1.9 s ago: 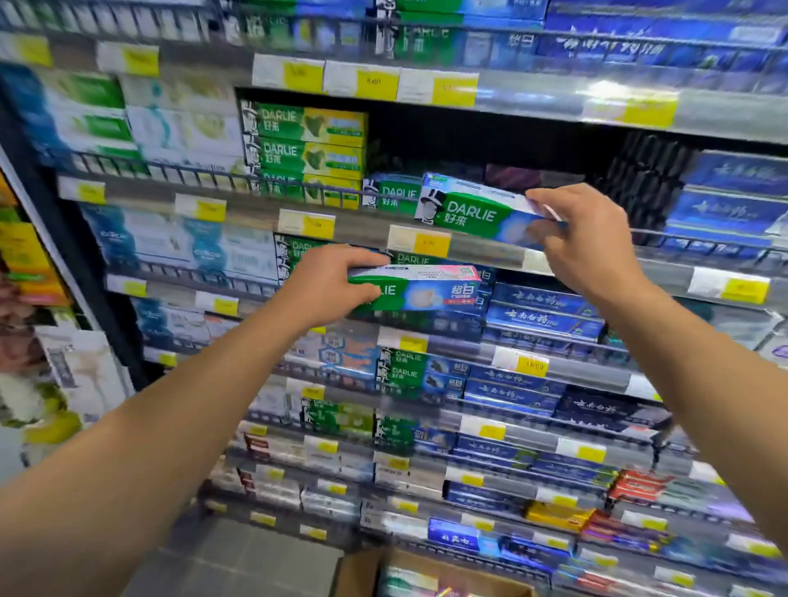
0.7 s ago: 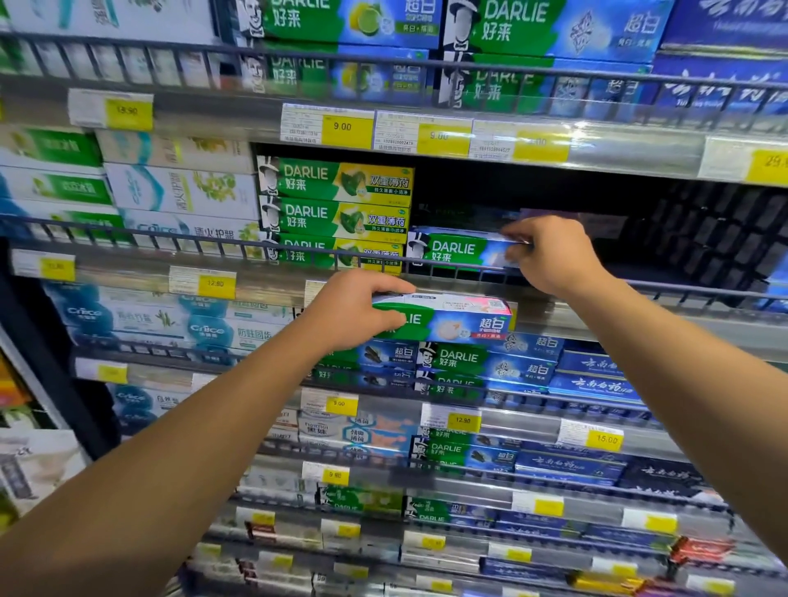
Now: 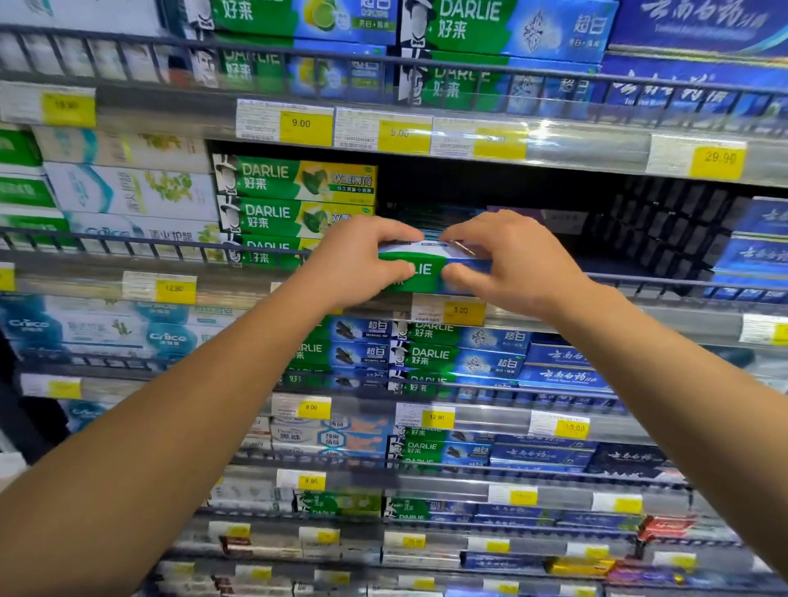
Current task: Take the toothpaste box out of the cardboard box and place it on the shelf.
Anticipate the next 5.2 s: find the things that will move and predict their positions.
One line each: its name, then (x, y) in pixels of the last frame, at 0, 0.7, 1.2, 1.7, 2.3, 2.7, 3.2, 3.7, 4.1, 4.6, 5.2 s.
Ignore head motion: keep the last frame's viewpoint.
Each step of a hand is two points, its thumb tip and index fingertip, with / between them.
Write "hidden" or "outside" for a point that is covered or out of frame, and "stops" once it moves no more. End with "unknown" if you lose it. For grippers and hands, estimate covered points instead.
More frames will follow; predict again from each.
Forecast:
green and blue Darlie toothpaste box: (433, 267) (446, 243) (436, 254) (417, 251) stops
left hand: (413, 265)/(420, 230) (353, 236)/(358, 219) (355, 245)/(359, 229) (422, 333)/(426, 316) outside/(545, 592) outside outside outside outside outside outside
right hand: (445, 269)/(443, 239) (459, 237)/(445, 215) (445, 250)/(437, 233) (500, 332)/(496, 295) outside/(586, 592) outside outside outside outside outside outside

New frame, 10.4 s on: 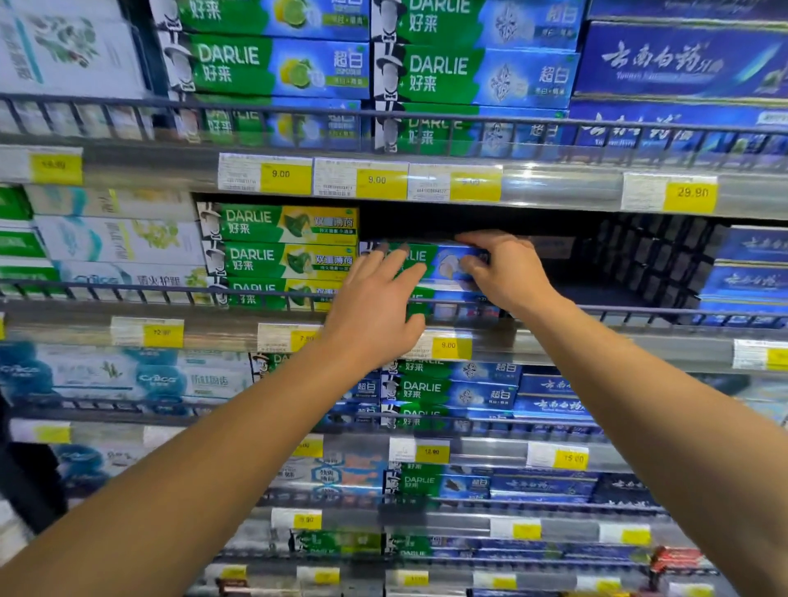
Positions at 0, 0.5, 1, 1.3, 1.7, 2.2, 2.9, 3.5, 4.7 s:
green and blue Darlie toothpaste box with yellow trim: (425, 262) (399, 241) stops
green and blue Darlie toothpaste box: outside outside outside outside outside outside outside outside (573, 523)
left hand: (420, 308)/(421, 254) (493, 454)/(475, 402) outside outside outside outside outside outside outside/(451, 592)
right hand: (463, 259)/(457, 237) (552, 442)/(542, 400) outside outside outside outside outside outside (663, 550)/(632, 502)

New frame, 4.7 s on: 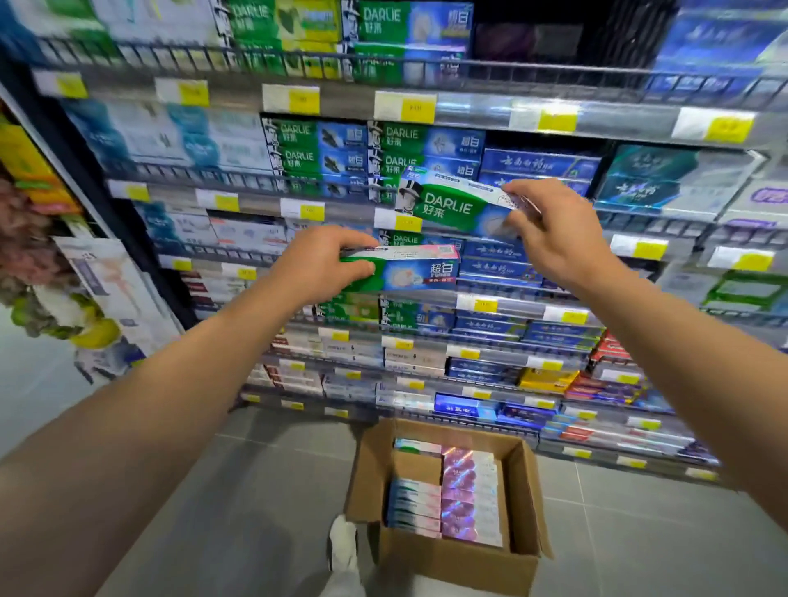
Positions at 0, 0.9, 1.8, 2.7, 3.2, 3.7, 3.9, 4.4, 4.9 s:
green and blue Darlie toothpaste box: (463, 204) (402, 9) (385, 14) hidden hidden hidden hidden hidden hidden
green and blue Darlie toothpaste box: (392, 270) (344, 94) (370, 63) (397, 30) (395, 30) (404, 26) stops
left hand: (373, 264)/(376, 240) (333, 87)/(344, 68) (352, 59)/(362, 36) (317, 19)/outside (324, 44)/(329, 17) (414, 197)/(418, 175) (452, 270)/(454, 252) (447, 408)/(445, 394) (423, 472)/(421, 461)
right hand: (513, 212)/(507, 190) (452, 4)/outside (409, 41)/(408, 26) (430, 25)/(424, 12) (427, 23)/outside (461, 203)/(472, 181) (486, 279)/(492, 261) (491, 417)/(491, 406) (453, 479)/(453, 469)

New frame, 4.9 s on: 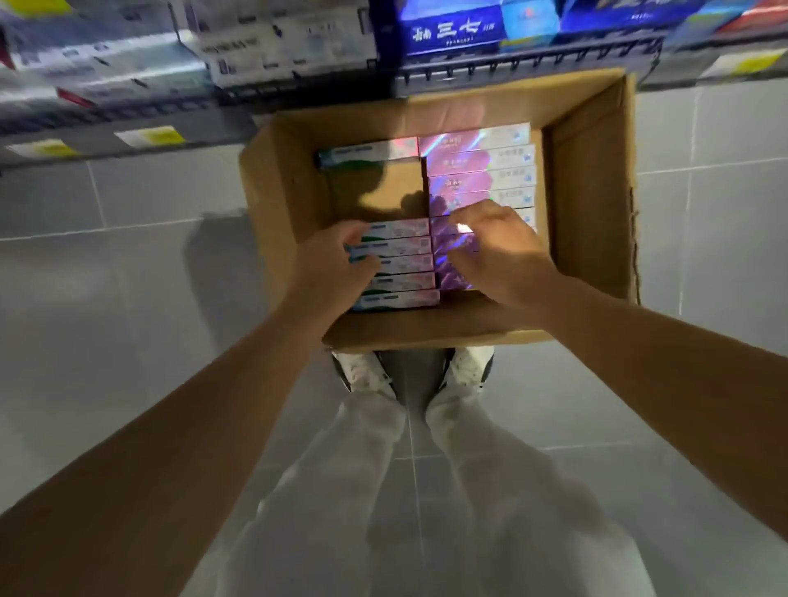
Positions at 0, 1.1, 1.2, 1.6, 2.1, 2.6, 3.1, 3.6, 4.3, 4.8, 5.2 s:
green and blue Darlie toothpaste box: (388, 229) (385, 189) (390, 187) (416, 138) hidden hidden hidden hidden hidden hidden hidden
green and blue Darlie toothpaste box: (390, 247) (385, 245) (384, 241) (378, 230) hidden hidden hidden hidden hidden hidden hidden
left hand: (377, 255)/(368, 224) (377, 258)/(374, 235) (377, 252)/(374, 228) (359, 249)/(352, 200) unknown
right hand: (455, 245)/(453, 216) (409, 213)/(410, 192) (412, 210)/(415, 189) (457, 181)/(460, 131) unknown

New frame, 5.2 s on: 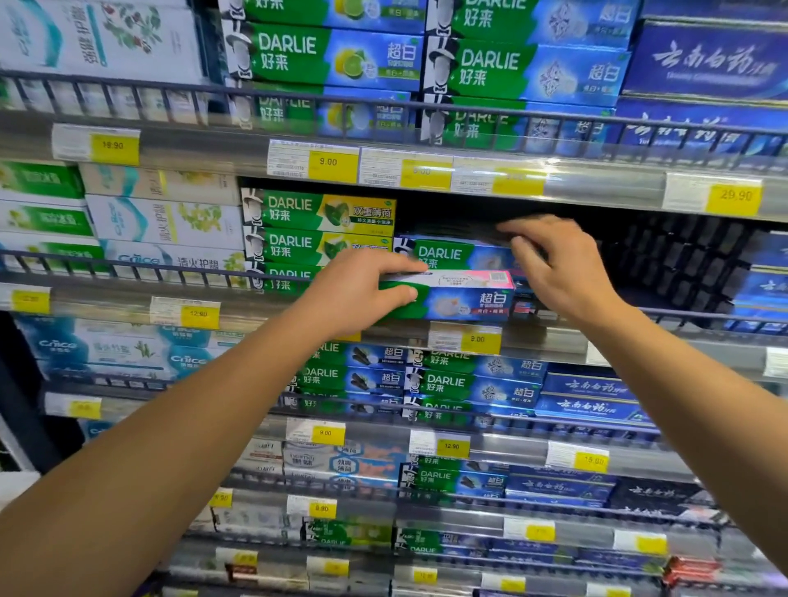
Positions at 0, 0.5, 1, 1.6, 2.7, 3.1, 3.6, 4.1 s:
green and blue Darlie toothpaste box: (437, 295) (481, 263) (468, 262) (478, 266) hidden hidden hidden hidden
left hand: (416, 289)/(428, 262) (466, 253)/(471, 232) (445, 282)/(454, 237) (477, 329)/(479, 281) outside outside outside outside
right hand: (514, 238)/(499, 229) (516, 272)/(513, 246) (507, 261)/(503, 244) (545, 310)/(549, 276) outside outside outside outside

